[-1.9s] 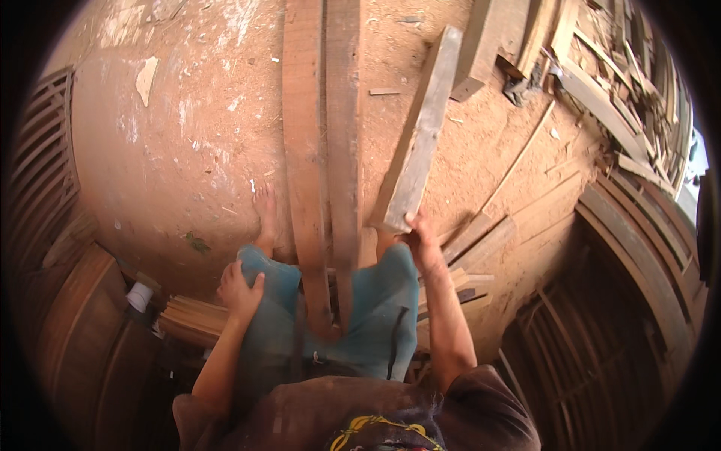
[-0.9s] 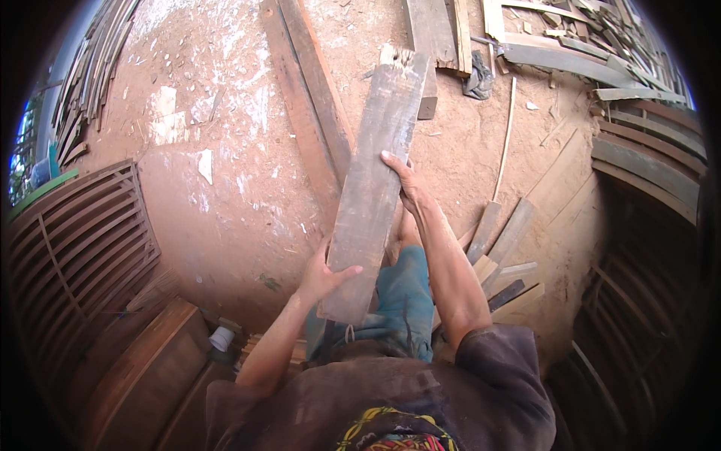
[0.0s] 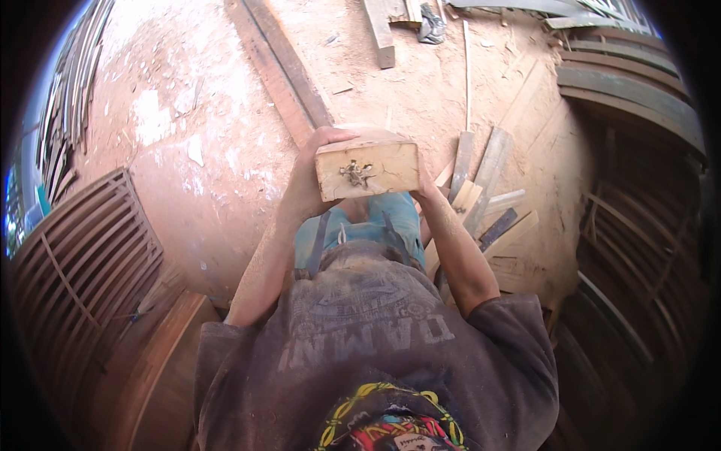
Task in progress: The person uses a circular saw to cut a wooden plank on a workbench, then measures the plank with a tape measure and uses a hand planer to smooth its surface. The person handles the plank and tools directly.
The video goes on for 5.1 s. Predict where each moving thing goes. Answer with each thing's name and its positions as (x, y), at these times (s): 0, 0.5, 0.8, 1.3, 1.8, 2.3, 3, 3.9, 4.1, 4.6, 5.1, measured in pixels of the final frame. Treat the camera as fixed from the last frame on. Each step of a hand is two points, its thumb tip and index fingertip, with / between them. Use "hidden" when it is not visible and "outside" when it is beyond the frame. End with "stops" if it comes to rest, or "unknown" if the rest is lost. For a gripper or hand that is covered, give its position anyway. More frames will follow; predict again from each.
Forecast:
short weathered gray wooden beam: (367, 158) (316, 201) (327, 181) (303, 224) (350, 305) (373, 345) (401, 392) (431, 411) (440, 411) (481, 403) (504, 402)
left hand: (367, 186)/(352, 140) (302, 261)/(310, 226) (286, 205)/(298, 194) (304, 191)/(328, 201) (361, 282)/(378, 290) (396, 327)/(391, 336) (414, 394)/(407, 385) (445, 401)/(443, 397) (452, 402)/(452, 400) (493, 394)/(493, 387) (487, 405)/(486, 399)
right hand: (382, 154)/(387, 134) (334, 192)/(337, 181) (322, 250)/(363, 206) (305, 336)/(331, 318) (311, 348)/(336, 351) (314, 364)/(327, 367) (346, 405)/(345, 400) (397, 428)/(404, 426) (402, 427)/(408, 426) (450, 420)/(455, 417) (485, 416)/(495, 411)

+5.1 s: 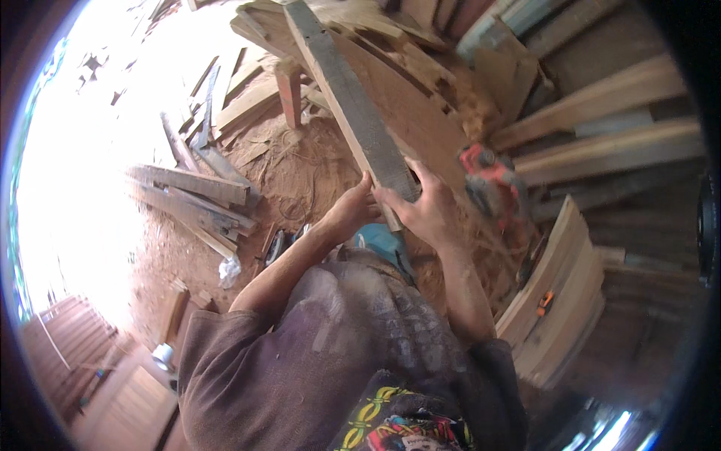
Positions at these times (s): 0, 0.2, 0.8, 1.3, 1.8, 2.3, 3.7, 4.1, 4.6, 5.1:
short weathered gray wooden beam: (353, 104) (367, 87) (378, 39) (395, 39) (383, 31) (410, 29) (343, 66) (343, 65) (342, 79) (327, 59)
red electric hand planer: (496, 192) (496, 192) (496, 192) (496, 192) (496, 192) (496, 192) (496, 192) (490, 184) (488, 149) (423, 93)
left hand: (365, 173)/(386, 180) (357, 128)/(385, 137) (352, 76)/(380, 70) (369, 76)/(394, 72) (366, 67)/(383, 60) (390, 70)/(398, 57) (390, 147)/(372, 145) (405, 110)/(360, 95) (326, 70)/(323, 77) (339, 105)/(320, 82)
right hand: (380, 197)/(407, 155) (410, 192)/(418, 124) (414, 120)/(425, 52) (445, 109)/(456, 93) (518, 88)/(529, 67) (435, 100)/(461, 38) (400, 146)/(414, 111) (497, 192)/(501, 191) (514, 158)/(498, 180) (452, 105)/(459, 130)

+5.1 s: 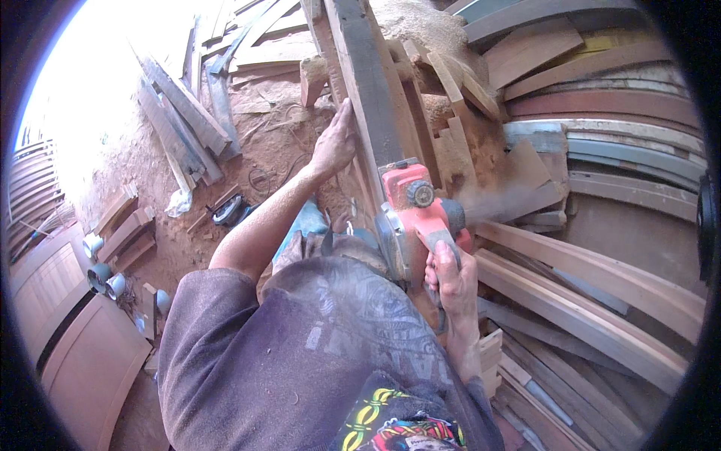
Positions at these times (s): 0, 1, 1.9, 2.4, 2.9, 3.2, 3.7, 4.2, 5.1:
short weathered gray wooden beam: (367, 79) (369, 140) (357, 59) (361, 76) (371, 81) (375, 116) (366, 82) (363, 58) (367, 83)
red electric hand planer: (418, 222) (350, 43) (402, 128) outside outside outside (416, 214) outside (406, 180)
left hand: (347, 135)/(345, 99) (350, 148)/(346, 105) (333, 120)/(336, 77) (341, 128)/(343, 86) (341, 127)/(343, 86) (347, 124)/(342, 78) (340, 116)/(336, 69) (337, 125)/(339, 83) (341, 117)/(338, 71)
right hand: (440, 243)/(430, 266) (397, 27)/(379, 57) (435, 188)/(423, 218) (392, 22)/(389, 54) outside outside/(374, 36) (446, 257)/(432, 280) (411, 64)/(404, 102) (449, 224)/(436, 258)

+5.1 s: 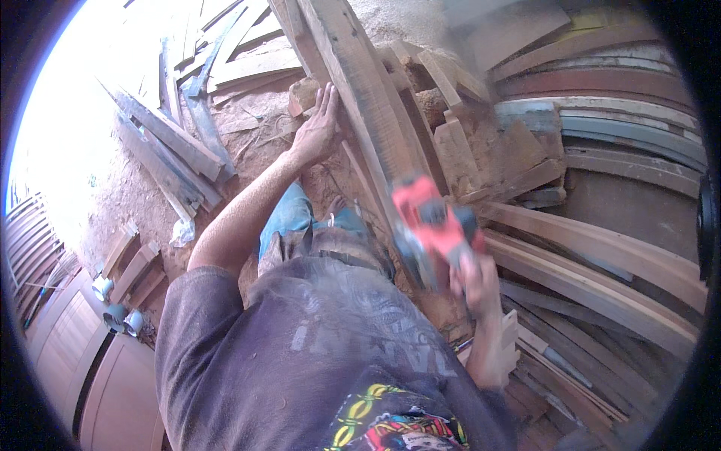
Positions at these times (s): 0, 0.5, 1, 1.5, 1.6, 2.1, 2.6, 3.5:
short weathered gray wooden beam: (363, 96) (361, 81) (373, 98) (368, 87) (368, 97) (364, 105) stops
red electric hand planer: (435, 233) (422, 198) outside (404, 164) (430, 236) (386, 119) (413, 169) (377, 73)
left hand: (340, 134)/(331, 87) (334, 137)/(330, 91) (348, 143)/(340, 101) (345, 136)/(334, 88) (345, 135)/(333, 87) (340, 140)/(336, 93) (338, 128)/(328, 84) (340, 148)/(335, 100)
right hand: (466, 248)/(455, 276) (453, 210)/(445, 242) outside (442, 157)/(433, 196) (460, 249)/(451, 275) (422, 92)/(417, 137) (437, 160)/(426, 190) (406, 47)/(398, 91)

